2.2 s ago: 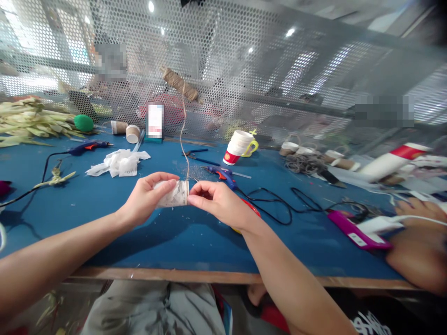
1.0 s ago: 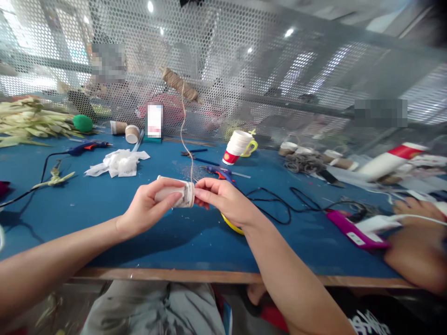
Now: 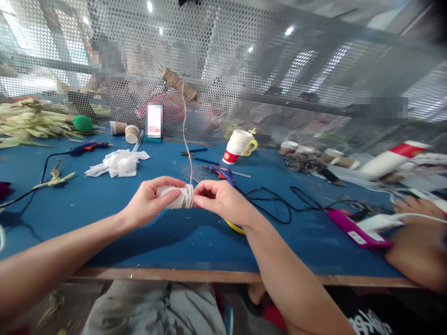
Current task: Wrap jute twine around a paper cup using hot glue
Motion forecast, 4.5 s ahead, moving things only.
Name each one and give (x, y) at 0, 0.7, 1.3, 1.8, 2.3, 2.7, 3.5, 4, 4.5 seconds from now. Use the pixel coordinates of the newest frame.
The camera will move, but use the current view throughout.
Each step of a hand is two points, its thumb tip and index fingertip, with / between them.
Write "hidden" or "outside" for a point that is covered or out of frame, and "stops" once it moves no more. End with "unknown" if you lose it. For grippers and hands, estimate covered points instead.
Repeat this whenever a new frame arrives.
white printed paper cup: (176, 196) (175, 197) (180, 195) (193, 216) (199, 228) (193, 216) (185, 205) (185, 205) (181, 198)
jute twine strand: (190, 158) (190, 159) (192, 158) (195, 155) (180, 153) (164, 167) (167, 161) (167, 162) (167, 154)
left hand: (181, 191)/(184, 188) (180, 187)/(182, 186) (183, 198)/(187, 183) (190, 229)/(205, 213) (193, 242)/(209, 223) (192, 223)/(200, 203) (187, 211)/(192, 190) (187, 210)/(191, 196) (184, 201)/(185, 188)
right hand: (192, 199)/(193, 201) (192, 202)/(193, 204) (198, 180)/(197, 183) (196, 167)/(191, 170) (187, 166)/(176, 165) (185, 174)/(178, 169) (190, 192)/(180, 193) (198, 179)/(194, 176) (226, 180)/(226, 183)

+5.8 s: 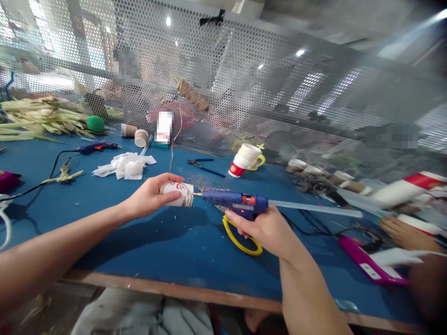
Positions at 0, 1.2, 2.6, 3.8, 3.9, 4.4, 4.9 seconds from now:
white printed paper cup: (177, 194) (179, 196) (181, 199) (181, 200) stops
blue hot glue gun: (236, 201) (238, 204) (242, 201) (248, 205) (248, 203) (249, 201) (252, 199)
left hand: (182, 193)/(183, 183) (183, 198)/(185, 186) (183, 203)/(187, 189) (184, 202)/(187, 190) (185, 203)/(188, 190) stops
right hand: (225, 213)/(234, 223) (230, 215)/(234, 224) (231, 211)/(244, 225) (233, 215)/(243, 226) (235, 213)/(246, 227) (236, 213)/(243, 224) (237, 211)/(243, 222)

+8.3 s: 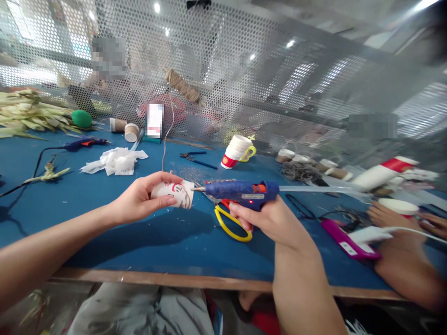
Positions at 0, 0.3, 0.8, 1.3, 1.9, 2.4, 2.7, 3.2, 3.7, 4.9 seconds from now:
white printed paper cup: (175, 194) (176, 194) (175, 193) (177, 196) (175, 194) (176, 196) (176, 192) (174, 189) (181, 204) (180, 206)
blue hot glue gun: (243, 193) (243, 189) (243, 193) (244, 190) (242, 194) (243, 189) (238, 182) (229, 170) (229, 179) (229, 179)
jute twine strand: (164, 154) (166, 155) (166, 154) (166, 154) (166, 154) (166, 154) (165, 153) (164, 150) (166, 160) (187, 169)
left hand: (176, 200)/(180, 185) (175, 203)/(181, 187) (176, 199)/(180, 184) (176, 204)/(181, 188) (177, 197)/(180, 183) (176, 204)/(181, 188) (175, 202)/(181, 185) (174, 197)/(179, 182) (180, 217)/(188, 200) (182, 214)/(188, 189)
right hand: (228, 206)/(236, 216) (230, 200)/(234, 207) (228, 206)/(236, 217) (229, 203)/(233, 211) (227, 207)/(234, 216) (228, 201)/(232, 210) (227, 195)/(228, 202) (225, 171)/(231, 180) (198, 175)/(191, 192) (200, 174)/(201, 176)

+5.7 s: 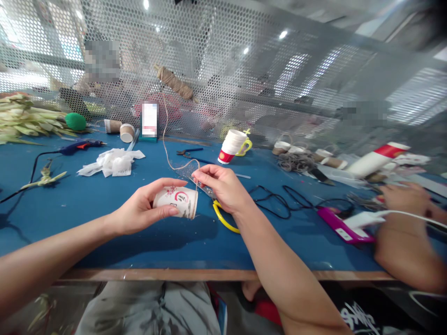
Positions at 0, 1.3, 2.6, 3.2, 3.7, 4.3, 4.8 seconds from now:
white printed paper cup: (177, 202) (173, 196) (166, 190) (164, 189) (173, 190) (175, 196) (176, 197)
jute twine strand: (180, 167) (169, 165) (165, 154) (164, 152) (165, 158) stops
left hand: (178, 209)/(184, 186) (175, 200)/(180, 179) (171, 179)/(170, 173) (166, 171)/(170, 166) (174, 197)/(181, 181) (176, 203)/(181, 176) (177, 205)/(186, 182)
right hand: (193, 174)/(194, 177) (185, 182)/(188, 184) (184, 190)/(184, 192) (185, 198)/(184, 202) (194, 179)/(190, 181) (191, 190)/(188, 190) (196, 184)/(181, 182)

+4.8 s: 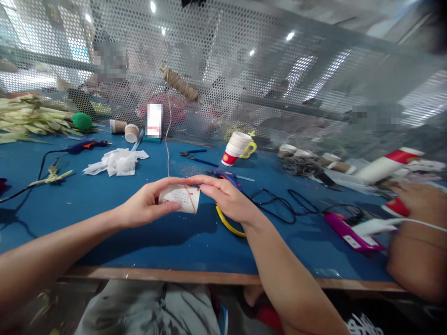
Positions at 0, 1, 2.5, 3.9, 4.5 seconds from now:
white printed paper cup: (180, 198) (177, 192) (173, 185) stops
blue hot glue gun: (227, 176) (232, 160) (228, 182) (231, 188) (231, 187)
left hand: (180, 205)/(189, 183) (179, 196)/(184, 180) (174, 190)/(177, 175) stops
right hand: (199, 186)/(184, 183) (230, 174)/(231, 170) (218, 194)/(229, 206) (220, 199)/(234, 213) (218, 198)/(225, 207)

